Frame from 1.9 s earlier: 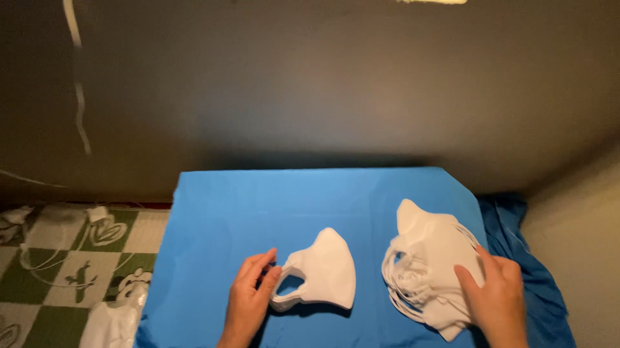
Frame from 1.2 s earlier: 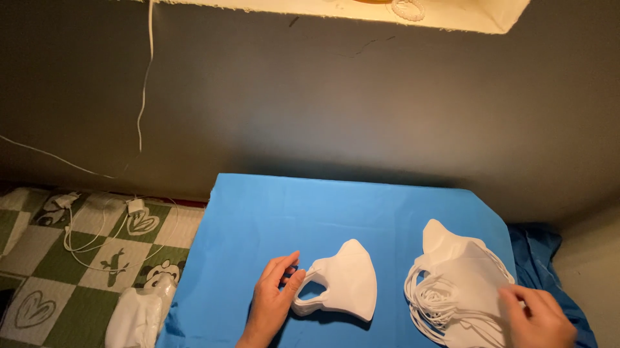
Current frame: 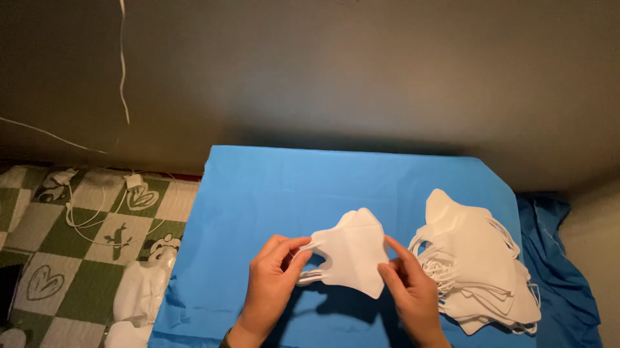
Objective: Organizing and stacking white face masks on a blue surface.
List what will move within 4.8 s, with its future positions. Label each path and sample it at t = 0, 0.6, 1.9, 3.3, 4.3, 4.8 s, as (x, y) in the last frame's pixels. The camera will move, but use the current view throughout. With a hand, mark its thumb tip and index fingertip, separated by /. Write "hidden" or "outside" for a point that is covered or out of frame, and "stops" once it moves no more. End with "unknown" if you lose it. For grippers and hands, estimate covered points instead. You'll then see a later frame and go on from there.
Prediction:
white face mask: (479, 253) (479, 253) (475, 251) (396, 279) (349, 252) (345, 252)
left hand: (306, 254)/(312, 243) (304, 252)/(308, 240) (304, 245)/(303, 229) (342, 285)/(349, 277) (303, 252)/(309, 240) (300, 260)/(307, 242)
right hand: (383, 268)/(387, 242) (372, 264)/(371, 243) (483, 264)/(510, 248) (425, 299)/(428, 269) (372, 270)/(372, 249) (369, 271)/(367, 250)

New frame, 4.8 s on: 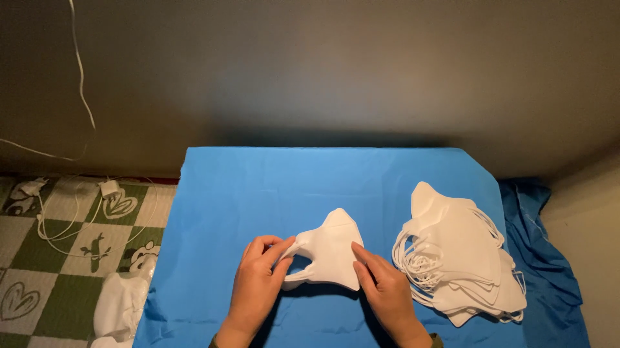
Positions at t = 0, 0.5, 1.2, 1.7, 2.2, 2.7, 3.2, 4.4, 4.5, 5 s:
white face mask: (464, 244) (464, 244) (464, 244) (462, 244) (469, 250) (372, 306) (345, 258) (332, 250) (332, 249) (337, 247)
left hand: (287, 260)/(294, 240) (289, 251)/(288, 232) (286, 245)/(287, 231) (288, 245)/(289, 232) (285, 244)/(285, 227) (332, 300)/(334, 286) (293, 257)/(300, 244) (287, 262)/(292, 242) (290, 259)/(289, 236) (318, 261)/(317, 236)
right hand: (357, 266)/(355, 245) (407, 267)/(408, 243) (465, 249)/(482, 233) (464, 248)/(492, 226) (502, 251)/(496, 245) (415, 294)/(403, 274) (377, 257)/(379, 232) (356, 257)/(350, 241) (354, 259)/(351, 242) (352, 261)/(359, 235)

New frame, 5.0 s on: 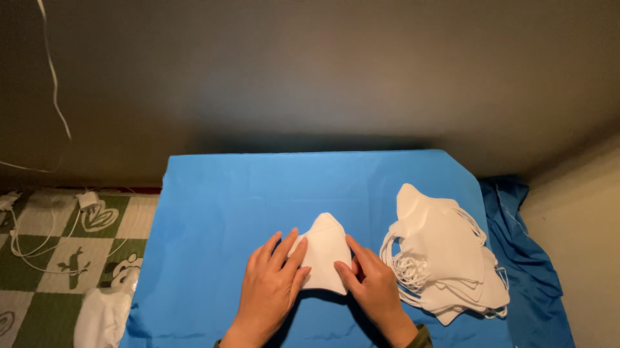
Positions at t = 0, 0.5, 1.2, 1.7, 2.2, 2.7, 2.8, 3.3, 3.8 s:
white face mask: (448, 243) (448, 243) (445, 243) (445, 243) (357, 266) (322, 255) stops
left hand: (306, 267)/(304, 242) (301, 271)/(298, 238) (253, 253)/(254, 228) (256, 251)/(256, 229) (307, 280)/(308, 248) (275, 262)/(279, 244) (275, 265)/(279, 246) (272, 271)/(278, 248) (263, 255)/(259, 232)
right hand: (340, 266)/(347, 239) (337, 262)/(341, 237) (459, 258)/(469, 240) (468, 260)/(468, 247) (392, 287)/(394, 244) (352, 270)/(348, 247) (350, 271)/(346, 249) (346, 272)/(340, 251) (459, 258)/(471, 239)

